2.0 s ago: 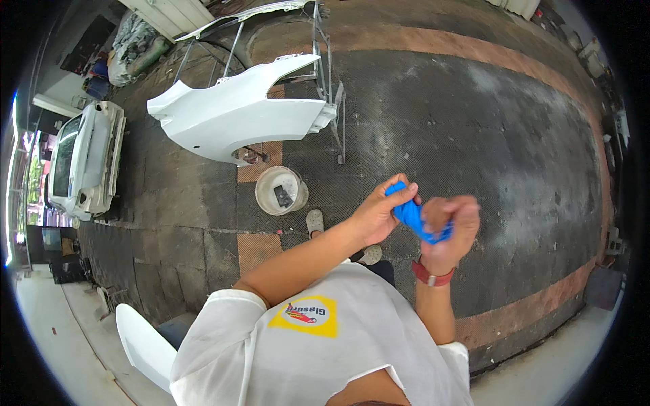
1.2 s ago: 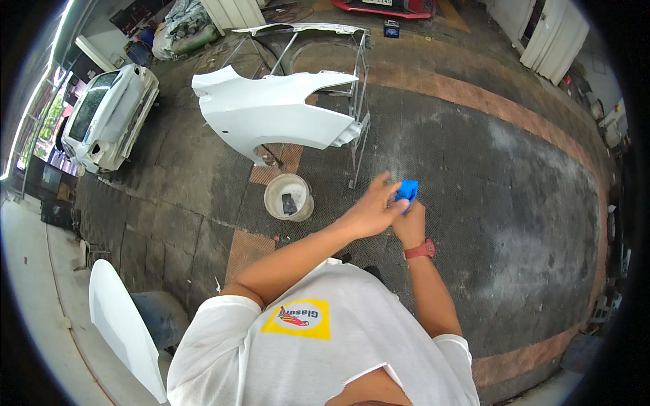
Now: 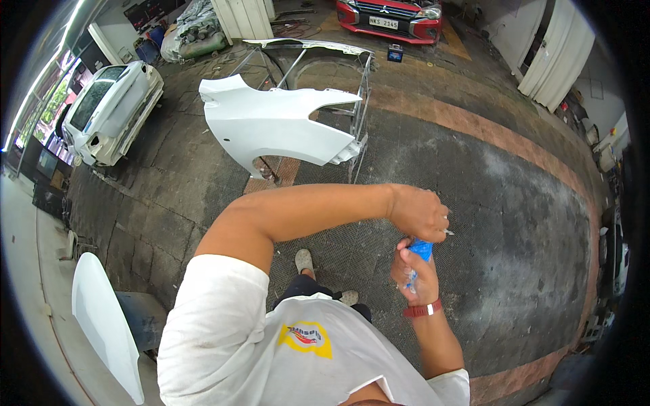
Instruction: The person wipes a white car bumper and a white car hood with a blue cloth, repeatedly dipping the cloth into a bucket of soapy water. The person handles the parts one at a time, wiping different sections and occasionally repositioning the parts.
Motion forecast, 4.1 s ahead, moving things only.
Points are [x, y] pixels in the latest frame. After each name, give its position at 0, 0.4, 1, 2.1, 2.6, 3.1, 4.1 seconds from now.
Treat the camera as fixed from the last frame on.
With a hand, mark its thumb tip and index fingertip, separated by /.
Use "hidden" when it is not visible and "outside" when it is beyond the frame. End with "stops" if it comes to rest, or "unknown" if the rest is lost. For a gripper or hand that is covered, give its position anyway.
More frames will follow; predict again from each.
blue cloth: [420, 249] [419, 232] [414, 219] [408, 243] [396, 247] [392, 253] [395, 226]
left hand: [424, 235]/[426, 229] [406, 225]/[412, 214] [401, 221]/[399, 214] [401, 251]/[394, 249] [399, 227]/[405, 231] [391, 227]/[392, 230] [356, 204]/[346, 201]
right hand: [405, 251]/[402, 246] [406, 234]/[408, 230] [412, 223]/[419, 213] [425, 278]/[450, 271] [400, 250]/[412, 232] [407, 239]/[411, 233] [433, 248]/[436, 245]

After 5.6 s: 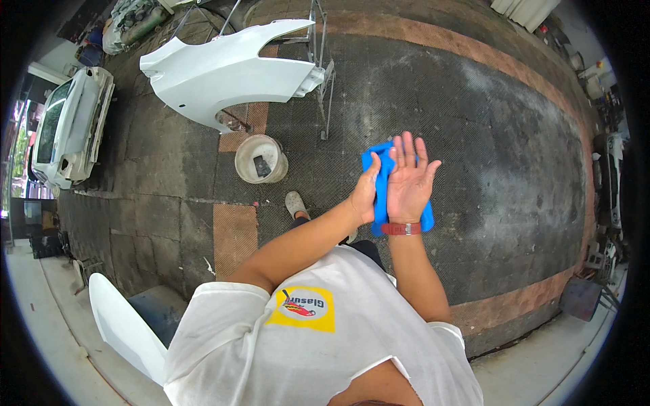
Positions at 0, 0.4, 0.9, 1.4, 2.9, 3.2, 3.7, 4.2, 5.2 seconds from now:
blue cloth: [383, 188] [391, 156] [375, 165] [300, 124] [327, 77] [309, 88] [306, 83] [318, 113] [326, 75]
left hand: [375, 151]/[406, 158] [407, 164]/[414, 156] [360, 142]/[374, 144] [270, 129]/[290, 118] [335, 76]/[334, 75] [304, 89]/[303, 89] [305, 69]/[301, 80] [300, 115]/[296, 122] [323, 79]/[309, 74]
right hand: [443, 162]/[418, 138] [416, 169]/[429, 155] [371, 167]/[367, 150] [395, 173]/[400, 171] [432, 67]/[432, 66] [424, 58]/[423, 56] [429, 66]/[427, 63] [425, 57]/[422, 54] [417, 63]/[416, 61]

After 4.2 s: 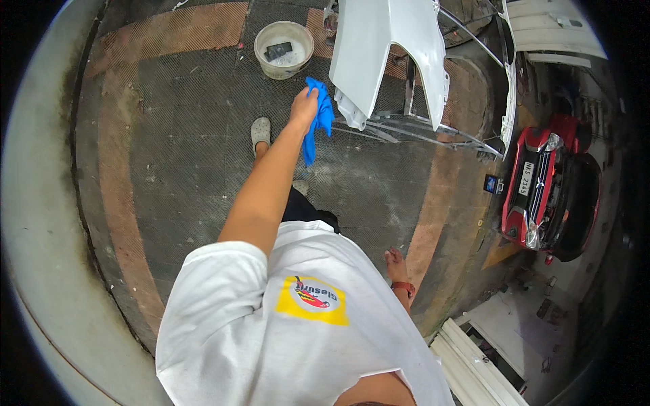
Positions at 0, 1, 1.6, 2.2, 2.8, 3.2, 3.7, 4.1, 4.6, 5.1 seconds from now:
blue cloth: [319, 115] [354, 130] [331, 82] [342, 52] [380, 77] [402, 106] [390, 194] [456, 190] [430, 82] [444, 96]
left hand: [316, 92]/[312, 88] [347, 125]/[359, 107] [354, 91]/[369, 76] [370, 49]/[378, 34] [393, 66]/[403, 55] [410, 100]/[420, 93] [413, 183]/[412, 171] [388, 166]/[389, 156] [357, 132]/[362, 118] [351, 131]/[370, 118]
right hand: [385, 252]/[391, 248] [378, 242]/[383, 239] [354, 258]/[355, 257] [354, 254]/[356, 253] [352, 248]/[352, 249] [352, 246]/[354, 245] [403, 231]/[407, 214] [463, 180]/[465, 170] [426, 91]/[426, 80] [446, 110]/[446, 89]

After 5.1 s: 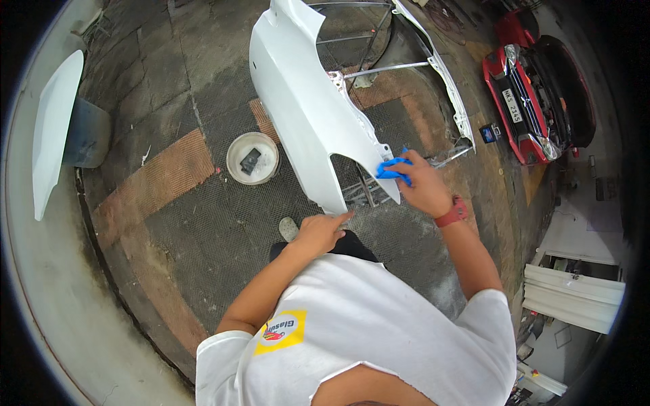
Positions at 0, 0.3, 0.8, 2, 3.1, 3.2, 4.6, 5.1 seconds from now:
blue cloth: [393, 168] [375, 78] [310, 76] [379, 154] [318, 56] [325, 48] [291, 7] [314, 21]
left hand: [343, 232]/[351, 213] [316, 219]/[315, 202] [303, 240]/[294, 233] [309, 286]/[301, 278] [384, 200]/[361, 196] [384, 201]/[362, 196] [389, 196]/[369, 193] [388, 193]/[370, 190]
right hand: [400, 179]/[392, 161] [385, 53]/[384, 44] [310, 83]/[312, 57] [382, 155]/[373, 139] [322, 58]/[312, 46] [329, 47]/[321, 36] outside [314, 10]/[303, 9]

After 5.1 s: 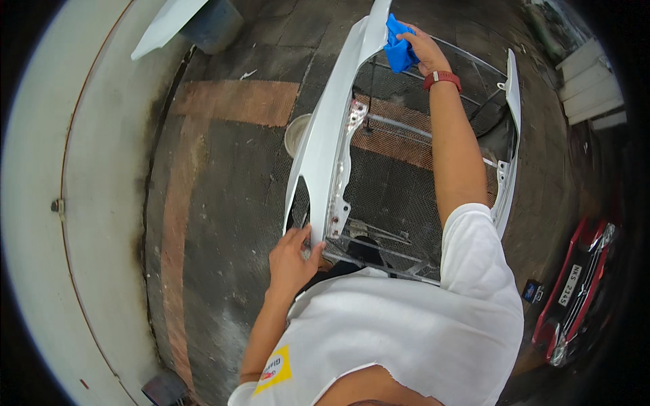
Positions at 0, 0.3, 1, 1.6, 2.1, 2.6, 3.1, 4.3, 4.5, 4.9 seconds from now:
blue cloth: [399, 46] [424, 81] [257, 220] [228, 214] [275, 166] [313, 166] [317, 152] [313, 129] stops
left hand: [323, 246]/[311, 229] [319, 250]/[307, 230] [239, 319]/[241, 327] [223, 286]/[228, 289] [212, 273]/[214, 277] [183, 182]/[185, 182] [180, 163]/[180, 166] [191, 140]/[193, 146] [188, 126]/[191, 133] [176, 90]/[179, 95]
right hand: [400, 34]/[396, 28] [433, 72]/[428, 58] [220, 242]/[236, 216] [209, 213]/[214, 208] [273, 154]/[275, 157] [316, 151]/[320, 163] [313, 139]/[315, 148] [303, 82]/[312, 91] [284, 77]/[293, 84] [254, 68]/[265, 70]

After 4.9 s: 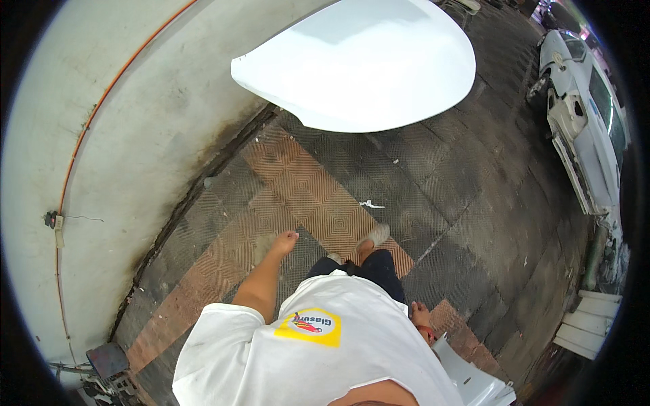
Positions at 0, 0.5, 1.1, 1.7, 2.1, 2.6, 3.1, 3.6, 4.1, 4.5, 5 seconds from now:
left hand: [298, 234]/[295, 236] [292, 160]/[292, 164] [251, 89]/[254, 105] [251, 84]/[255, 97] [269, 100]/[274, 113] [303, 142]/[297, 144] [348, 221]/[347, 212] [390, 319]/[388, 311] [359, 326]/[366, 316] [352, 325]/[359, 315] [351, 326]/[354, 317]
right hand: [412, 302]/[417, 302] [445, 229]/[446, 232] [377, 247]/[383, 246] [361, 204]/[372, 212] [349, 227]/[357, 236] [323, 306]/[320, 308] [342, 338]/[339, 340] [380, 349]/[376, 349] [391, 338]/[393, 341] [384, 323]/[391, 323] [399, 344]/[397, 345]

